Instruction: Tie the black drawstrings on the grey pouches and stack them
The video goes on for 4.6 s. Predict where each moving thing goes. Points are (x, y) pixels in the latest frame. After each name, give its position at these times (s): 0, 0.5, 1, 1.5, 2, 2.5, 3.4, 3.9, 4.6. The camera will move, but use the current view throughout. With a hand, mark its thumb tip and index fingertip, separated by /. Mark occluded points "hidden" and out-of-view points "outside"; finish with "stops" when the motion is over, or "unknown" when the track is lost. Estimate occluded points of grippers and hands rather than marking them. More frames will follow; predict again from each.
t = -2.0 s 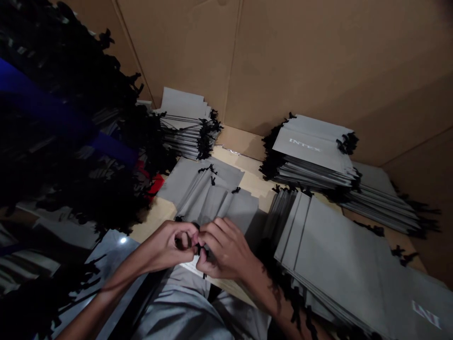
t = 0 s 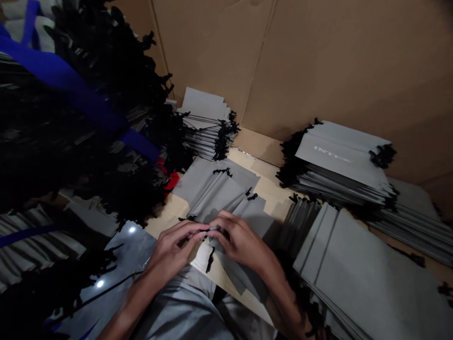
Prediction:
left hand: (202, 232)/(208, 229) (205, 231)/(207, 230) (205, 228)/(205, 219) (199, 226)/(194, 230) (208, 229)/(204, 215) (202, 229)/(199, 224) (197, 228)/(195, 228) (197, 235)/(198, 235) (194, 225)/(190, 227)

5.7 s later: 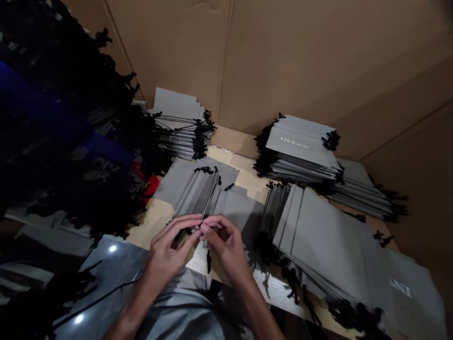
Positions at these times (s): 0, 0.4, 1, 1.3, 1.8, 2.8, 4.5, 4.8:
left hand: (197, 230)/(201, 224) (197, 227)/(205, 223) (194, 230)/(196, 231) (191, 231)/(195, 230) (190, 233)/(194, 232) (186, 242)/(189, 240) unknown
right hand: (201, 226)/(201, 224) (204, 223)/(201, 223) (197, 238)/(199, 229) (198, 234)/(197, 231) (200, 233)/(196, 231) (198, 240)/(194, 238) (196, 230)/(193, 229) (199, 232)/(197, 232)

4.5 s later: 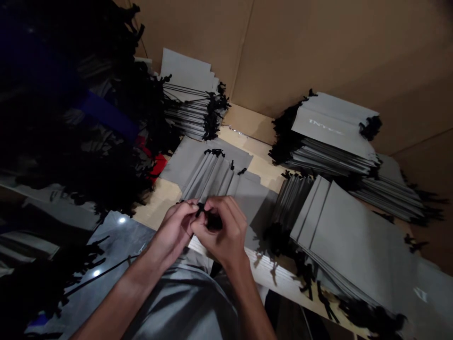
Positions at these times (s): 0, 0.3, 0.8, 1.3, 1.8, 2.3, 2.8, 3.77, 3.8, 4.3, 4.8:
right hand: (205, 215)/(203, 214) (208, 218)/(207, 218) (206, 214)/(191, 197) (195, 204)/(191, 202) (199, 202)/(195, 202) (201, 201)/(197, 205) (200, 207)/(197, 208) (208, 202)/(203, 205) (208, 202)/(202, 205) (202, 201)/(195, 185) (198, 211)/(193, 213)

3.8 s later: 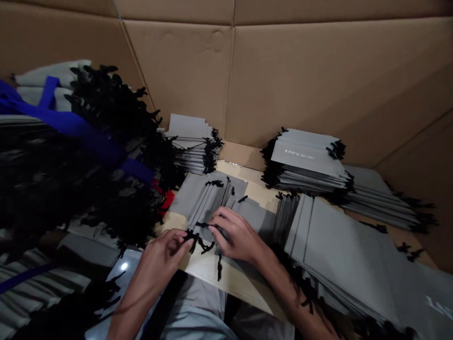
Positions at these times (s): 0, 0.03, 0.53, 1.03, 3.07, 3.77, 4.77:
left hand: (189, 239)/(187, 239) (190, 240)/(188, 239) (199, 237)/(195, 236) unknown
right hand: (212, 229)/(208, 232) (212, 229)/(207, 231) (207, 229)/(200, 215) (204, 238)/(200, 241) (210, 243)/(206, 239) (202, 252)/(201, 246) (206, 246)/(202, 242)

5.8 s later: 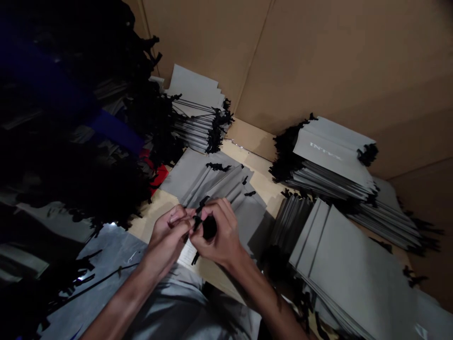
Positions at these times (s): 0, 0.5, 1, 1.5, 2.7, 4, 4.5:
left hand: (199, 222)/(177, 224) (196, 228)/(193, 219) (185, 228)/(188, 221) (180, 224)/(183, 221) (174, 224)/(170, 222) (180, 221)/(177, 216) (176, 217)/(169, 211)
right hand: (200, 225)/(202, 222) (197, 229)/(195, 223) (196, 224)/(177, 213) (185, 220)/(183, 219) (186, 218)/(182, 220) (186, 216)/(185, 218) (187, 215)/(186, 215)

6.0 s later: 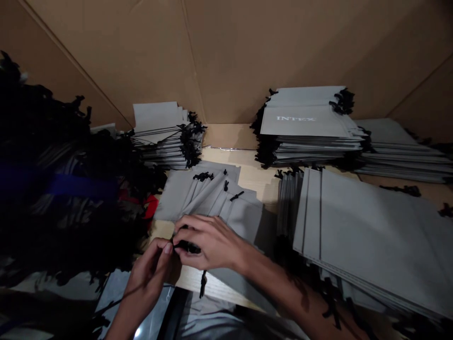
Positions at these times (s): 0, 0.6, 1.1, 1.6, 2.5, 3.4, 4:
left hand: (172, 246)/(172, 259) (163, 249)/(163, 260) (170, 249)/(170, 264) (169, 254)/(168, 272) (170, 257)/(164, 281) (182, 255)/(183, 248) (181, 254)/(182, 248)
right hand: (179, 250)/(175, 246) (179, 246)/(177, 242) (178, 248)/(176, 242) (174, 253)/(175, 247) (176, 256)/(178, 248) (185, 245)/(178, 245) (186, 236)/(182, 234)

